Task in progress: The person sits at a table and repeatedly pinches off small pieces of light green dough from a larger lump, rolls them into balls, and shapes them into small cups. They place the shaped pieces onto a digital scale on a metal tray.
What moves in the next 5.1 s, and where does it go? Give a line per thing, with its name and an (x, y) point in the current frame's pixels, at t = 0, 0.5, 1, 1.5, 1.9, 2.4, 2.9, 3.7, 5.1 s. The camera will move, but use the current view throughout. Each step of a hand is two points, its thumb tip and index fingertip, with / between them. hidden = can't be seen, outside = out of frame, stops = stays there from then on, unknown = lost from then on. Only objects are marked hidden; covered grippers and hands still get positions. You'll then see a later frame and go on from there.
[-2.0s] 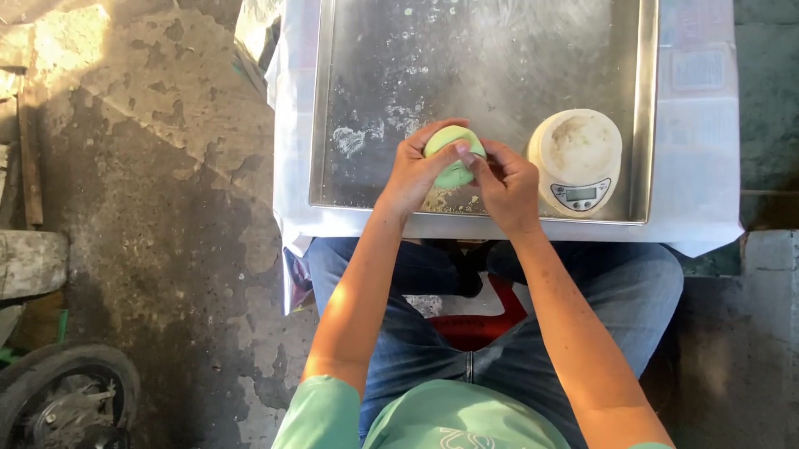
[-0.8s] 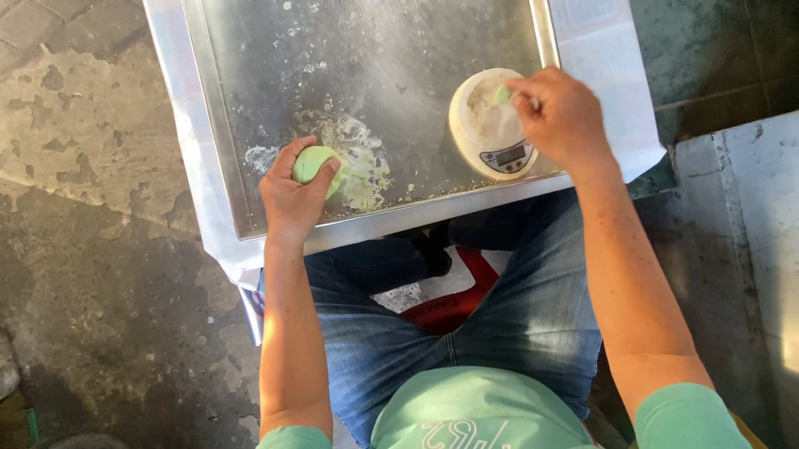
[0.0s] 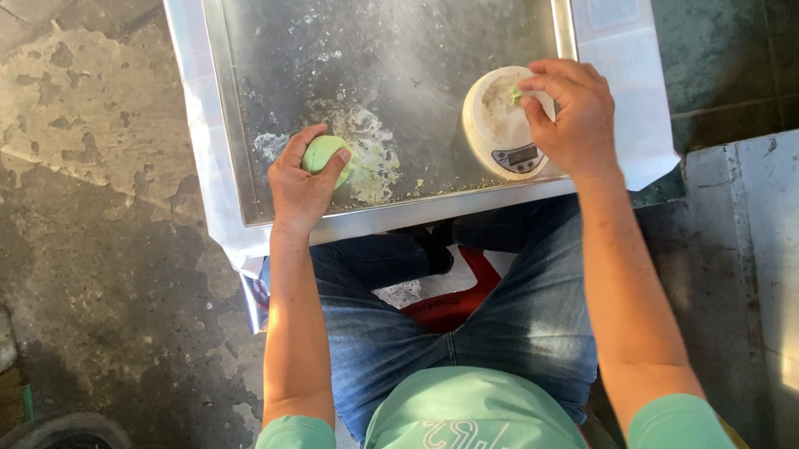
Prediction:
large light green dough lump: (327, 160) (335, 162) (334, 168) (325, 156) (318, 156) (303, 141) stops
small light green dough piece: (514, 95) (514, 95) (514, 95) (513, 93) (513, 92) (522, 98) (451, 119) (412, 116) (415, 126)
left hand: (344, 152)/(327, 130) (357, 163)/(338, 134) (356, 163)/(339, 137) (346, 155)/(322, 128) (326, 145)/(299, 120) (315, 143)/(288, 122) (412, 151)/(404, 130) (416, 134)/(401, 109) (409, 134)/(409, 122)
right hand: (528, 98)/(522, 88) (362, 171)/(362, 155) (360, 169)/(363, 166) (536, 107)/(513, 96) (517, 102)/(513, 85) (537, 95)/(528, 88) (462, 113)/(458, 105) (418, 126)/(416, 110) (425, 116)/(422, 130)

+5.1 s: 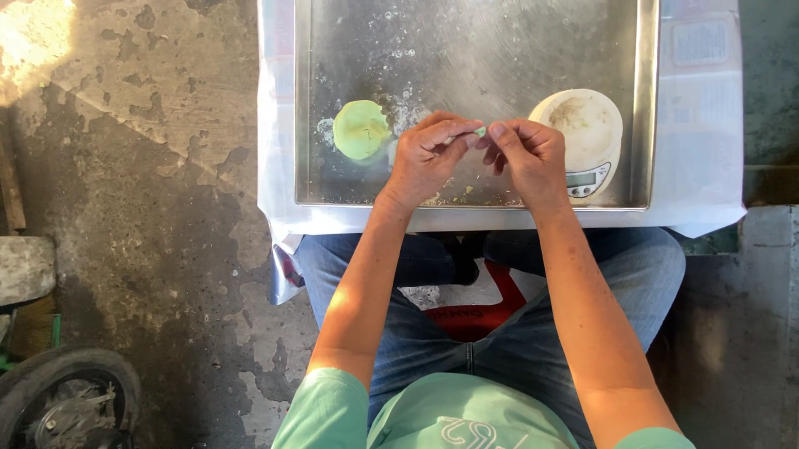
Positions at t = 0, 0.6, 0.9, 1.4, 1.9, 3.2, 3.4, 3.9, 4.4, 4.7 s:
right hand: (492, 123)/(486, 136) (474, 141)/(480, 135) (471, 143)/(480, 132) (480, 133)/(480, 131) (478, 137)/(479, 143) (477, 135)/(489, 132) (468, 142)/(483, 136) (489, 134)/(497, 110) (495, 139)/(507, 86) (468, 150)/(475, 122)

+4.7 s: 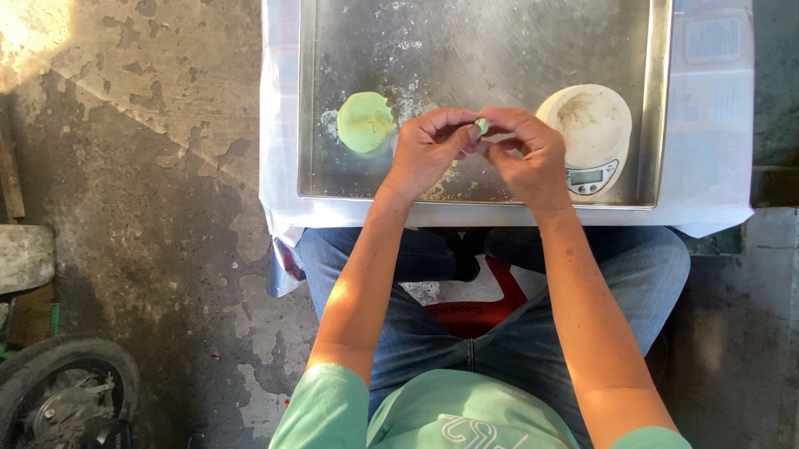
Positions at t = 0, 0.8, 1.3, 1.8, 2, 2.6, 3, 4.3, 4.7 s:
large light green dough lump: (365, 121) (365, 121) (365, 121) (365, 121) (365, 121) (365, 121) (365, 121) (435, 145) (371, 120)
small light green dough piece: (482, 125) (483, 128) (482, 129) (491, 138) (490, 142) (482, 134) (517, 123) (571, 130) (537, 132)
left hand: (477, 129)/(479, 118) (473, 130)/(477, 119) (485, 138)/(482, 120) (486, 147)/(488, 130) (489, 151)/(493, 130) (486, 136)/(483, 127) (456, 131)/(458, 119) (444, 163)/(442, 138) (383, 137)/(368, 107)
right hand: (473, 144)/(482, 116) (483, 131)/(488, 125) (484, 134)/(486, 125) (501, 129)/(500, 127) (496, 132)/(494, 133) (479, 148)/(485, 126) (516, 125)/(533, 98) (452, 160)/(455, 156) (564, 125)/(562, 126)

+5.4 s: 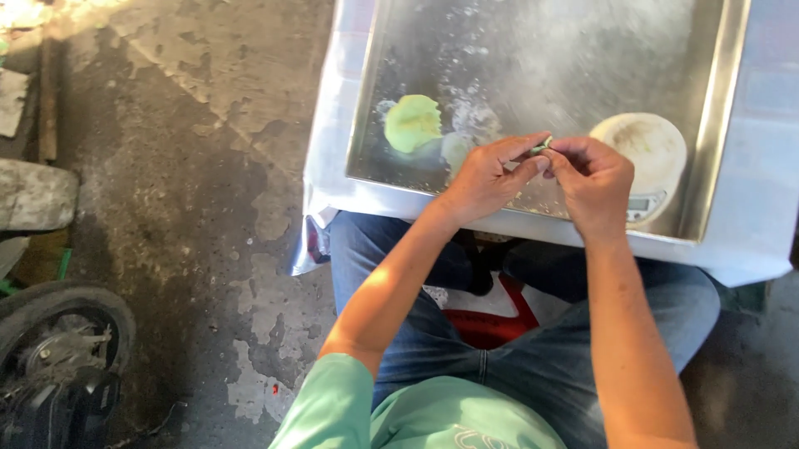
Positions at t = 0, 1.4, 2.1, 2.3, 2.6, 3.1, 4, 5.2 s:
small light green dough piece: (543, 145) (536, 158) (532, 156) (543, 154) (541, 158) (541, 166) stops
left hand: (547, 162)/(550, 139) (528, 157)/(527, 154) (528, 147)/(526, 143) (530, 157)/(537, 153) (532, 169)/(536, 155) (533, 167)/(537, 154) (530, 158)/(532, 150) (530, 166)/(533, 152)
right hand: (546, 151)/(553, 146) (518, 175)/(532, 147) (528, 162)/(536, 152) (539, 159)/(545, 151) (542, 165)/(541, 156) (545, 161)/(543, 154) (520, 161)/(539, 157) (535, 171)/(538, 161)

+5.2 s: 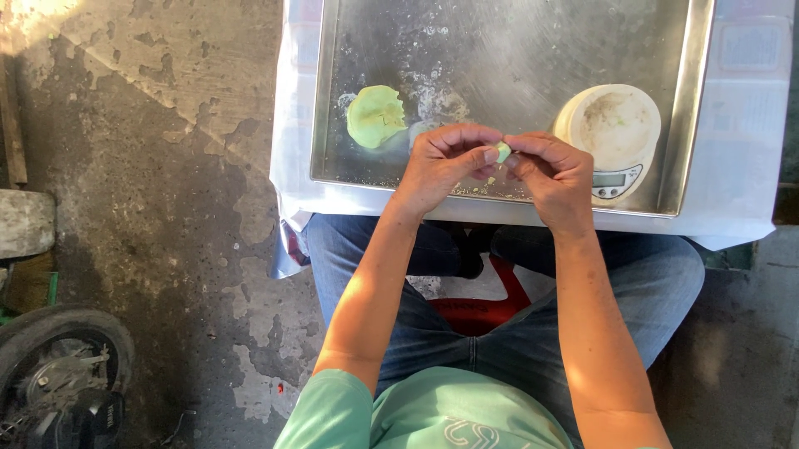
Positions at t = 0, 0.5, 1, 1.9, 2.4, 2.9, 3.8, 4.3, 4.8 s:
small light green dough piece: (502, 152) (495, 140) (514, 135) (495, 139) (496, 164) hidden hidden hidden (516, 302)
left hand: (496, 152)/(499, 136) (492, 140)/(491, 128) (489, 154)/(508, 139) (495, 144)/(494, 136) (490, 175)/(481, 117) (463, 229)/(510, 112) (468, 261)/(518, 147) (435, 266)/(505, 146) (429, 265)/(517, 153)
right hand: (503, 156)/(506, 145) (489, 152)/(498, 130) (506, 143)/(516, 128) (488, 152)/(502, 137) (504, 162)/(510, 142) (510, 337)/(535, 214) (509, 422)/(526, 285) (497, 412)/(521, 270) (501, 375)/(545, 248)

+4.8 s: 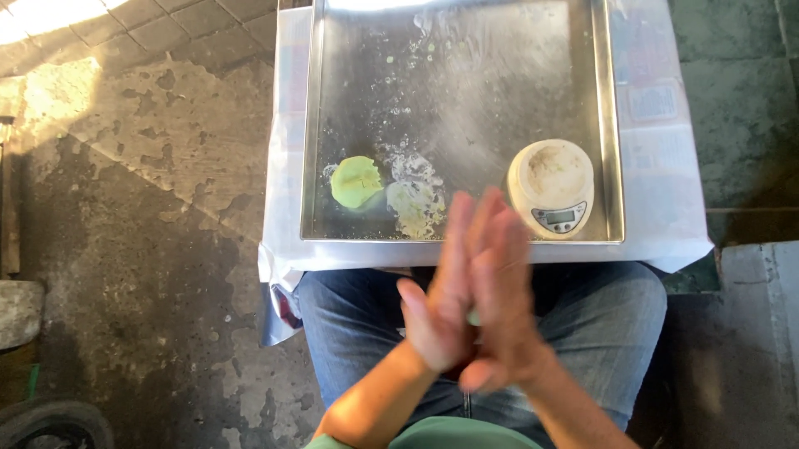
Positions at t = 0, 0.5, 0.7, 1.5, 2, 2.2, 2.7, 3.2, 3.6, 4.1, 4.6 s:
small light green dough piece: (474, 317) (470, 246) (469, 230) (466, 173) (457, 183) (456, 184) (462, 184) (470, 183) (466, 187) stops
left hand: (399, 291)/(463, 199) (392, 264)/(450, 189) (412, 252)/(471, 192) (447, 170)/(461, 145) (467, 185)/(467, 177) (467, 186)/(466, 179) (461, 183)/(463, 178) (467, 189)/(459, 172) (464, 188)/(462, 176) (466, 193)/(462, 175) (466, 192)/(465, 181)
right hand: (473, 385)/(487, 267) (494, 370)/(497, 243) (449, 377)/(441, 253) (463, 181)/(472, 170) (454, 188)/(467, 176) (455, 189)/(463, 176) (458, 192)/(469, 180) (472, 181)/(476, 178) (465, 186)/(471, 181) stops

